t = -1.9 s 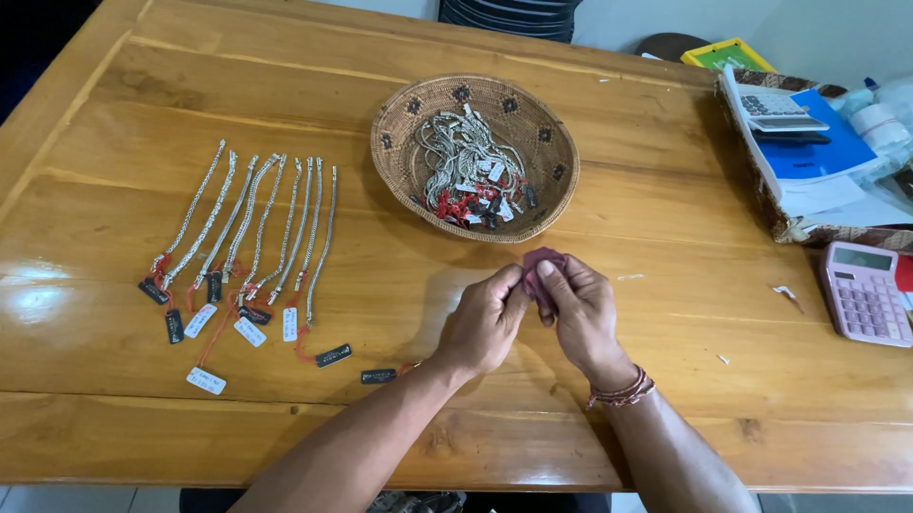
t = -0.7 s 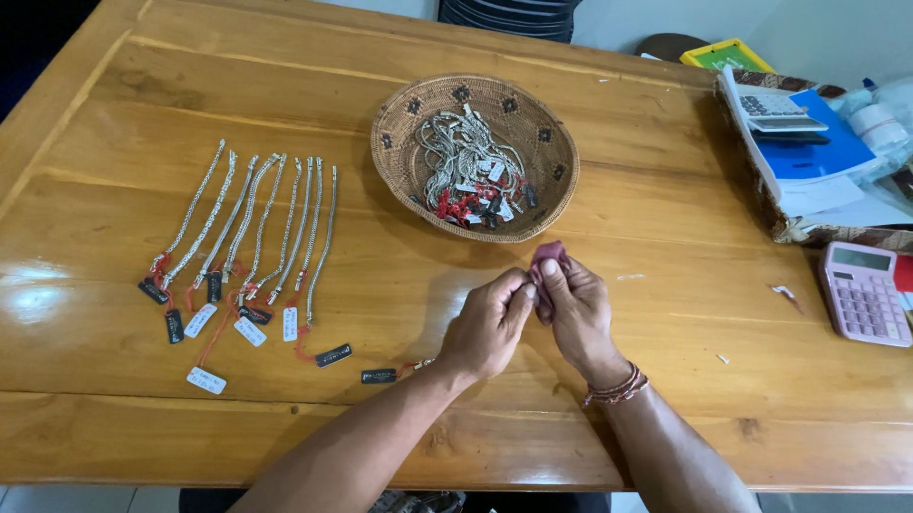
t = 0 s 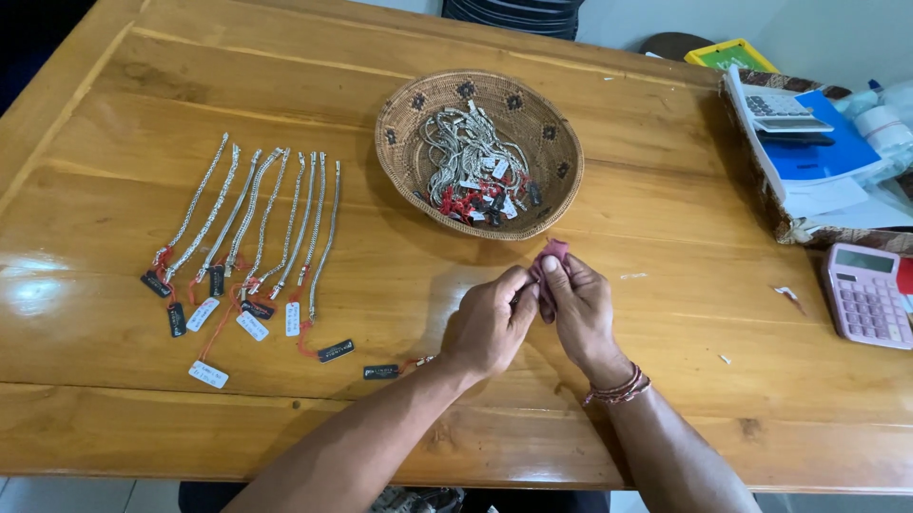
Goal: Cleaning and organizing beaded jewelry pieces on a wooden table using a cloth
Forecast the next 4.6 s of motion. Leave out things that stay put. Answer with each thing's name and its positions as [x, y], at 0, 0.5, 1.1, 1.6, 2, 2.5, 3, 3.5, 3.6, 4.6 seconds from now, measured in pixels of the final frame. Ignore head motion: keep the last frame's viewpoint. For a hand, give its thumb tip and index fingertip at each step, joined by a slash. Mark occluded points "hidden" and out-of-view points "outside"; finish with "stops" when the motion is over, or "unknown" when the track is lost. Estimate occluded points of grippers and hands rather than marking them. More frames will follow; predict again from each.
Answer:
purple polishing cloth: [549, 266] [541, 272] [543, 270] [547, 269] [555, 266] [549, 263] [558, 265] [571, 256] [568, 261] [547, 257]
silver chain bracelet with tags: [478, 323] [477, 323] [479, 323] [479, 324] [482, 322] [480, 318] [508, 296] [517, 285] [513, 282] [499, 297]
left hand: [538, 288]/[538, 297] [532, 284]/[532, 288] [536, 282]/[541, 288] [537, 285]/[541, 290] [536, 286]/[539, 291] [529, 280]/[533, 282] [539, 279]/[543, 284] [530, 277]/[535, 281] [526, 278]/[531, 279] [534, 284]/[532, 292]
right hand: [546, 258]/[534, 275] [531, 265]/[523, 276] [535, 267]/[529, 276] [547, 261]/[534, 272] [552, 258]/[536, 282] [541, 266]/[535, 278] [550, 260]/[535, 276] [581, 252]/[555, 251] [572, 258]/[552, 246] [537, 273]/[533, 274]

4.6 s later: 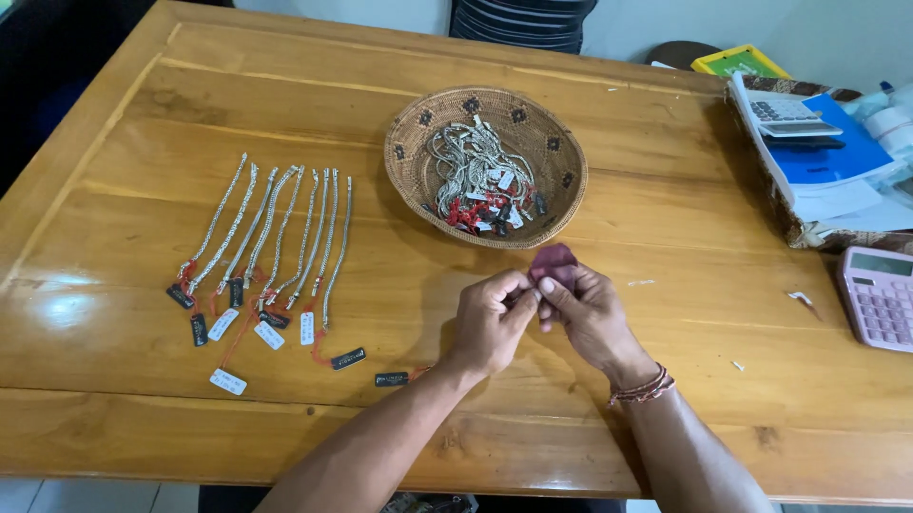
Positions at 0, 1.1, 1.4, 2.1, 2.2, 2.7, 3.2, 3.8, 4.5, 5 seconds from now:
silver chain bracelet with tags: [506, 305] [509, 310] [512, 312] [505, 302] [505, 302] [498, 292] [504, 290] [512, 298] [508, 272] [522, 284]
left hand: [540, 291]/[538, 300] [540, 290]/[541, 296] [547, 295]/[547, 303] [540, 291]/[541, 303] [536, 291]/[534, 300] [518, 278]/[520, 290] [535, 278]/[536, 290] [535, 278]/[538, 297] [511, 262]/[529, 269] [524, 275]/[538, 272]
right hand: [544, 281]/[541, 282] [545, 275]/[541, 276] [547, 272]/[543, 277] [546, 269]/[538, 277] [537, 274]/[530, 272] [538, 274]/[529, 267] [540, 272]/[533, 267] [537, 275]/[533, 280] [576, 265]/[551, 283] [508, 287]/[509, 286]

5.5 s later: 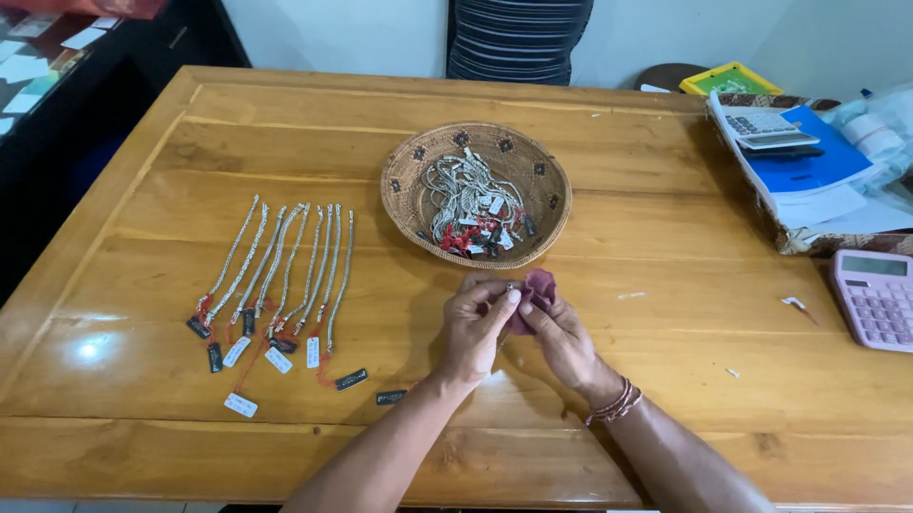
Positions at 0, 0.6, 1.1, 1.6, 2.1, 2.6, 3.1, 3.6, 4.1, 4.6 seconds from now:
purple polishing cloth: [535, 295] [545, 284] [537, 287] [474, 355] [474, 360] [487, 346] [500, 335] [561, 305] [483, 346] [524, 320]
silver chain bracelet with tags: [506, 306] [498, 306] [500, 334] [522, 322] [525, 323] [502, 349] [491, 354] [502, 345] [494, 351] [493, 347]
left hand: [521, 294]/[523, 287] [485, 318]/[488, 312] [471, 366]/[471, 345] [470, 367]/[460, 364] [463, 369]/[455, 372] [458, 373]/[452, 377] [457, 376]/[449, 380] [453, 376]/[444, 383] stops
right hand: [516, 300]/[510, 310] [548, 291]/[553, 295] [548, 297]/[522, 281] [475, 353]/[474, 353] [478, 360]/[475, 357] [492, 346]/[493, 351] [491, 334]/[496, 333] [567, 306]/[564, 308] [491, 346]/[485, 346] [514, 318]/[526, 321]

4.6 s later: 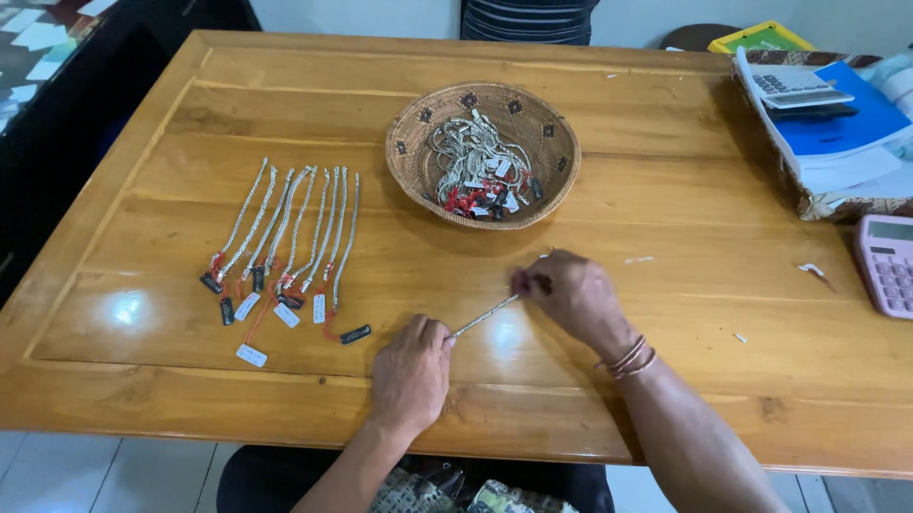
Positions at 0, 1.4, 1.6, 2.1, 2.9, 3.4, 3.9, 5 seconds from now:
purple polishing cloth: [525, 282] [527, 300] [457, 336] [492, 325] [548, 272] [518, 293] [520, 302] [550, 282]
silver chain bracelet with tags: [494, 309] [494, 317] [520, 300] [481, 332] [524, 293] [509, 303] [510, 309] [517, 303]
left hand: [450, 341]/[442, 344] [453, 344]/[450, 345] [451, 346]/[444, 350] [446, 351]/[449, 355] [518, 294]/[515, 292] [513, 308]/[502, 304] stops
right hand: [514, 280]/[527, 284] [538, 303]/[538, 297] [461, 339]/[460, 336] [491, 322]/[489, 329] [545, 277]/[548, 268] [525, 300]/[521, 293] [529, 311]/[527, 303] [555, 289]/[554, 281]

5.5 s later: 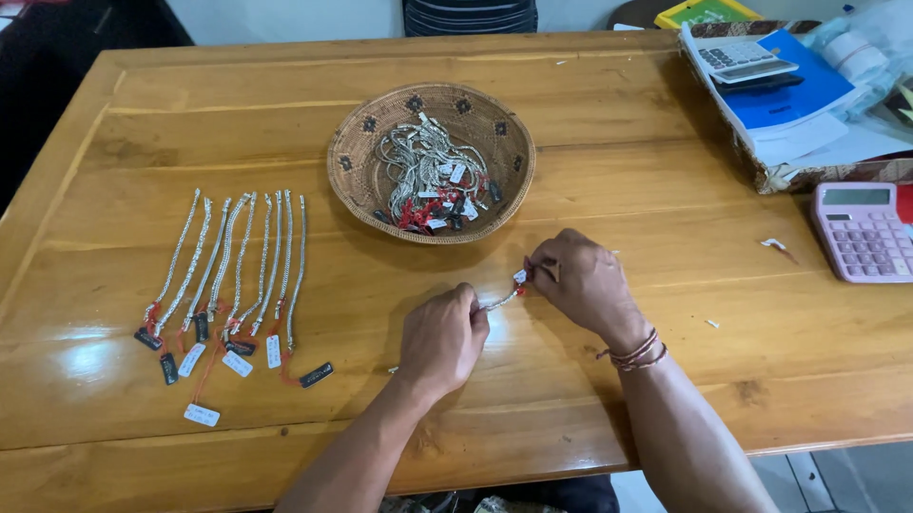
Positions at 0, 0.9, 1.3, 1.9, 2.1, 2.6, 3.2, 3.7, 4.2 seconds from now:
purple polishing cloth: [536, 268] [519, 293] [512, 296] [530, 272] [534, 277] [535, 294] [501, 280] [493, 270] [503, 273]
silver chain bracelet with tags: [488, 306] [489, 314] [482, 312] [502, 303] [512, 294] [495, 300] [483, 316] [480, 307] [482, 308]
left hand: [479, 314]/[469, 314] [480, 326]/[472, 330] [478, 323]/[468, 328] [514, 308]/[506, 293] [509, 297]/[506, 295] [493, 285]/[492, 278] [497, 276]/[498, 286] stops
right hand: [536, 276]/[536, 265] [526, 302]/[525, 295] [519, 303]/[517, 297] [537, 271]/[532, 272] [536, 287]/[533, 280] [523, 308]/[521, 307] [503, 282]/[498, 263] [490, 266]/[491, 253] [494, 259]/[495, 277]

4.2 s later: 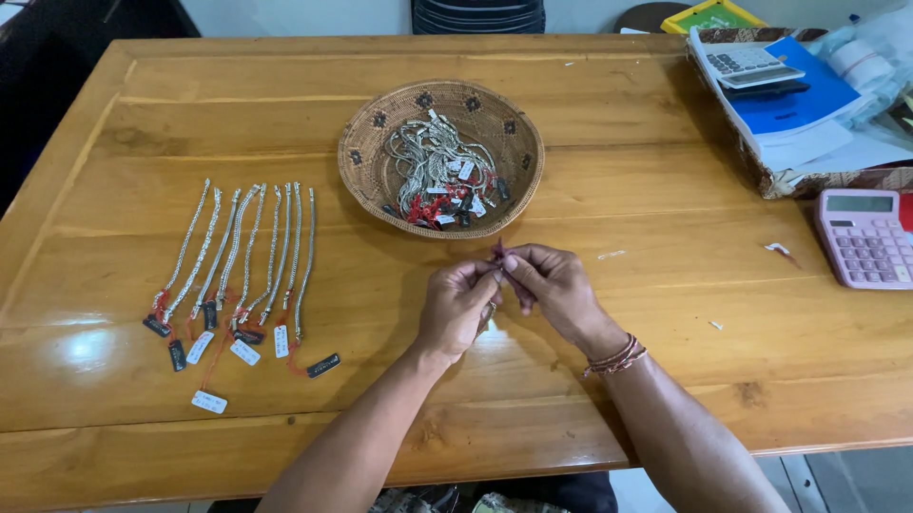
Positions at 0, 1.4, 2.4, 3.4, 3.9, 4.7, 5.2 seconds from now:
silver chain bracelet with tags: [489, 305] [481, 300] [486, 291] [493, 287] [499, 293] [497, 292] [491, 292]
left hand: [500, 279]/[506, 281] [501, 284]/[503, 276] [498, 285]/[483, 269] [501, 288]/[494, 283] [501, 293]/[499, 297] stops
right hand: [503, 256]/[503, 274] [504, 269]/[495, 270] [505, 269]/[506, 282] [510, 277]/[509, 289] [507, 285]/[511, 293] stops

